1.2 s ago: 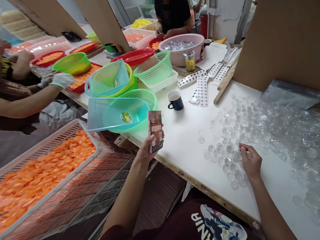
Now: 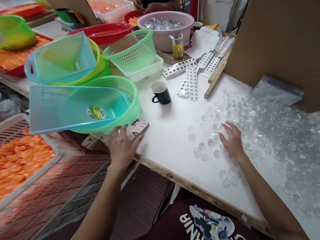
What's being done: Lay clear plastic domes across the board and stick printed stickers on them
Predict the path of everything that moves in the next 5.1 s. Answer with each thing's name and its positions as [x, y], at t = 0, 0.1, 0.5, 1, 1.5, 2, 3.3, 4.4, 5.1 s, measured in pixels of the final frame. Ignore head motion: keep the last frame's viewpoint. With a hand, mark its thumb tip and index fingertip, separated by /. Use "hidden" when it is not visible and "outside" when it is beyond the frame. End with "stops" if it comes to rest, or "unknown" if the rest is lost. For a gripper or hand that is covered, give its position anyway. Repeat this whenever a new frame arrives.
left hand: [142, 133]/[129, 124] [161, 134]/[152, 121] [191, 134]/[195, 130] [180, 118]/[186, 117] [166, 138]/[167, 127] [169, 136]/[170, 127] [173, 122]/[175, 118] [189, 134]/[193, 133] [172, 138]/[176, 134]
right hand: [220, 133]/[220, 124] [214, 121]/[218, 111] [200, 122]/[199, 115] [191, 118]/[188, 115] [190, 126]/[185, 119] [185, 115]/[181, 111] [186, 117]/[181, 114] [207, 124]/[204, 122] [197, 122]/[192, 119]

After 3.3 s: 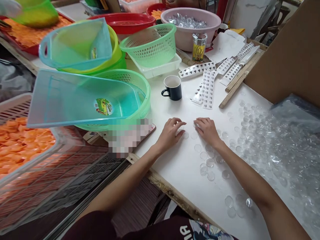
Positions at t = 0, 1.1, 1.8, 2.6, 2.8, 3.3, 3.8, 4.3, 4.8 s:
left hand: [184, 130]/[187, 125] [198, 146]/[203, 145] [180, 148]/[185, 143] [179, 143]/[183, 136] [188, 142]/[194, 136] [193, 127]/[197, 124] [196, 134]/[200, 130] [193, 155]/[193, 155] [187, 154]/[190, 150]
right hand: [198, 126]/[193, 122] [221, 139]/[218, 135] [209, 134]/[204, 129] [205, 135]/[202, 129] [203, 139]/[199, 136] [207, 130]/[203, 128] [210, 140]/[205, 137] [206, 153]/[205, 153] [209, 153]/[208, 155]

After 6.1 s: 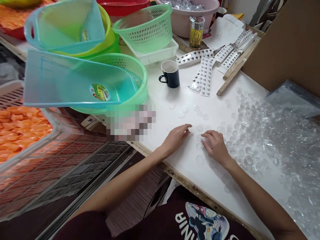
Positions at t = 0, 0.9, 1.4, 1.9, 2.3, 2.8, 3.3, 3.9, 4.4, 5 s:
left hand: [187, 131]/[192, 127] [189, 131]/[193, 118] [203, 156]/[209, 140] [202, 152]/[206, 135] [205, 143]/[208, 137] [196, 142]/[199, 135] [193, 136]/[196, 135] [194, 142]/[199, 134] [191, 142]/[195, 136] [186, 149]/[190, 147]
right hand: [203, 141]/[200, 136] [208, 148]/[206, 145] [218, 145]/[218, 138] [222, 129]/[219, 124] [217, 130]/[214, 126] [218, 127]/[216, 122] [211, 133]/[210, 128] [209, 147]/[207, 138] [209, 143]/[207, 142] [203, 143]/[199, 142]

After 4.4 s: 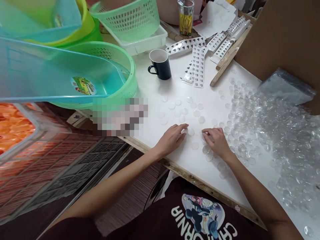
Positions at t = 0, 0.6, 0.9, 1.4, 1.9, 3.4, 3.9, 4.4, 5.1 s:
left hand: [184, 134]/[189, 127] [180, 141]/[185, 139] [178, 141]/[183, 140] [194, 151]/[197, 151] [186, 144]/[193, 140] [203, 152]/[207, 148] [192, 152]/[195, 150] [197, 145]/[197, 146] [198, 139]/[201, 136]
right hand: [203, 134]/[201, 133] [197, 135]/[193, 134] [209, 128]/[207, 123] [216, 126]/[213, 122] [217, 130]/[214, 127] [216, 135]/[216, 130] [213, 138]/[212, 135] [218, 121]/[218, 115] [213, 138]/[211, 131]

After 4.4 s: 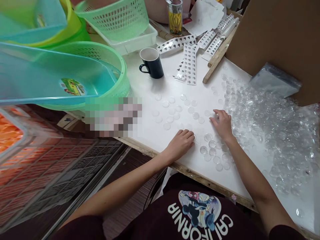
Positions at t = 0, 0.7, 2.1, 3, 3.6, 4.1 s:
left hand: [193, 141]/[193, 142] [193, 135]/[196, 133] [181, 143]/[184, 136] [180, 142]/[184, 134] [187, 142]/[191, 133] [202, 134]/[205, 125]
right hand: [212, 117]/[212, 111] [207, 134]/[205, 127] [201, 125]/[201, 116] [188, 122]/[187, 117] [211, 130]/[208, 129] [214, 122]/[211, 119]

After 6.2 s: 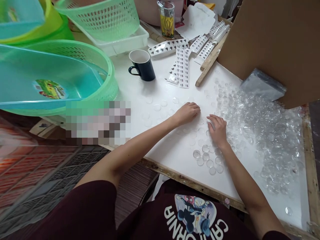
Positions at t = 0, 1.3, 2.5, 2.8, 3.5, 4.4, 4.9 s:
left hand: [197, 113]/[199, 114] [189, 154]/[194, 153] [179, 152]/[184, 147] [185, 160]/[188, 155] [176, 155]/[180, 153] [173, 149]/[174, 144] [169, 150]/[169, 147]
right hand: [209, 122]/[206, 118] [206, 143]/[204, 138] [213, 137]/[211, 131] [209, 139]/[207, 134] [204, 150]/[201, 150] [192, 149]/[189, 145] [176, 164]/[174, 159]

